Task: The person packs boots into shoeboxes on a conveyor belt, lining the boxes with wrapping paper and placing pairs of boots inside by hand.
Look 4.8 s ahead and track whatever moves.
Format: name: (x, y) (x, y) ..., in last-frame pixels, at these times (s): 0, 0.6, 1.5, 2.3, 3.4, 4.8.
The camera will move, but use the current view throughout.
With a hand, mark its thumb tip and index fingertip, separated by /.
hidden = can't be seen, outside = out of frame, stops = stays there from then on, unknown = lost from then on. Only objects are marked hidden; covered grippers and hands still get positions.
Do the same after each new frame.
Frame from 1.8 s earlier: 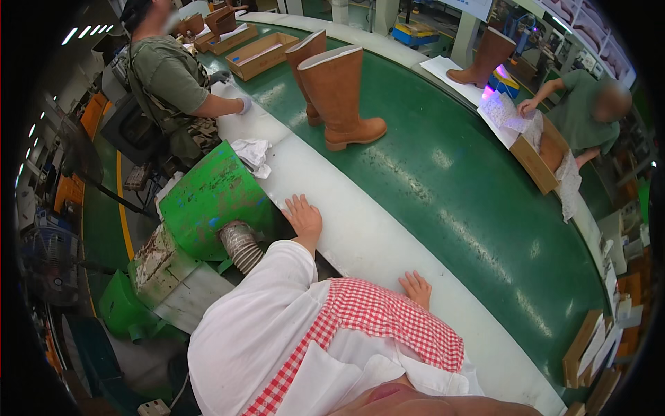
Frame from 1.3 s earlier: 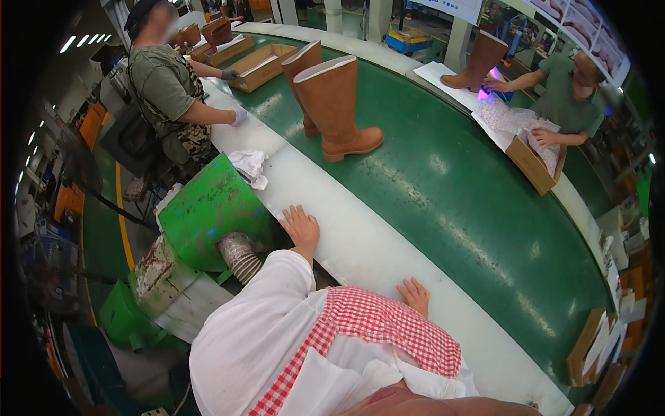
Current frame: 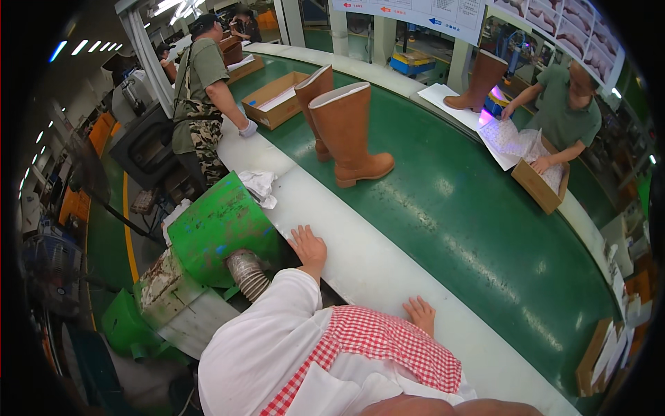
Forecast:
tall brown boot: (347, 137) (347, 137) (347, 137) (347, 137) (365, 114) (410, 253)
tall brown boot: (315, 104) (315, 104) (315, 104) (315, 104) (315, 104) (351, 119)
left hand: (316, 239)/(306, 226) (317, 237)/(306, 225) (317, 236)/(306, 225) (315, 237)/(306, 225) (370, 163)/(364, 157) (351, 151)/(348, 148)

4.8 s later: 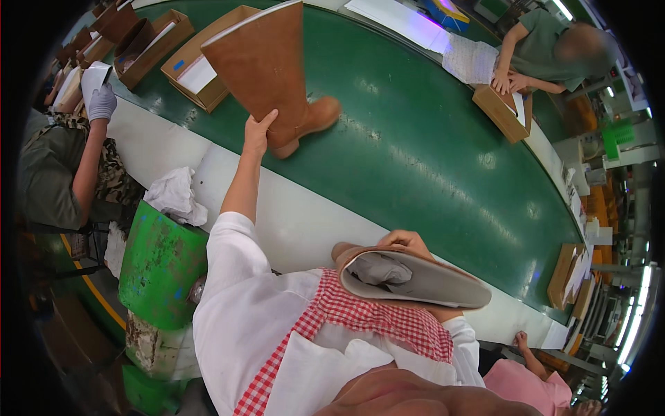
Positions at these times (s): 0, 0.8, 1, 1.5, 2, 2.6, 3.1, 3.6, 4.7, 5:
tall brown boot: (400, 276) (412, 266) (413, 258) hidden hidden (397, 274) (370, 253) (512, 179) (499, 184) (499, 184)
tall brown boot: (268, 81) (398, 157) (406, 161) hidden hidden (378, 208) (414, 215) (483, 82) (511, 161) (511, 161)
open paper-lined cardboard shoebox: (206, 67) (206, 67) (206, 67) (206, 67) (250, 69) (454, 188) (454, 188) (454, 188) (464, 193) (481, 192)
left hand: (272, 111)/(267, 103) (373, 180)/(369, 150) (376, 185)/(372, 160) (254, 95)/(243, 81) (262, 116)/(261, 114) (348, 215)/(355, 194) (382, 221)/(384, 191) (482, 128)/(478, 101) (375, 183)/(373, 182) (392, 175)/(388, 177)
right hand: (397, 241)/(386, 228) (385, 204)/(396, 184) (418, 201)/(426, 179) unknown

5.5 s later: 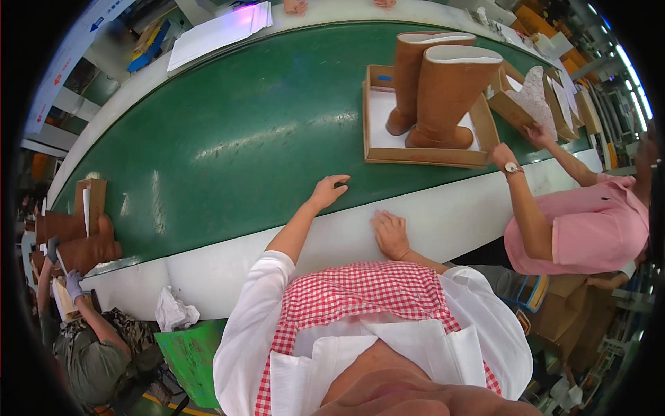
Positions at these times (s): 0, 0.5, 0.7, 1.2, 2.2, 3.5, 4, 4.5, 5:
left hand: (344, 188)/(345, 176) (242, 256)/(227, 252) (245, 277)/(229, 275) stops
right hand: (378, 230)/(374, 221) (377, 225)/(375, 213) (375, 222)/(373, 210) (376, 214)/(372, 205) (374, 205)/(372, 202) unknown

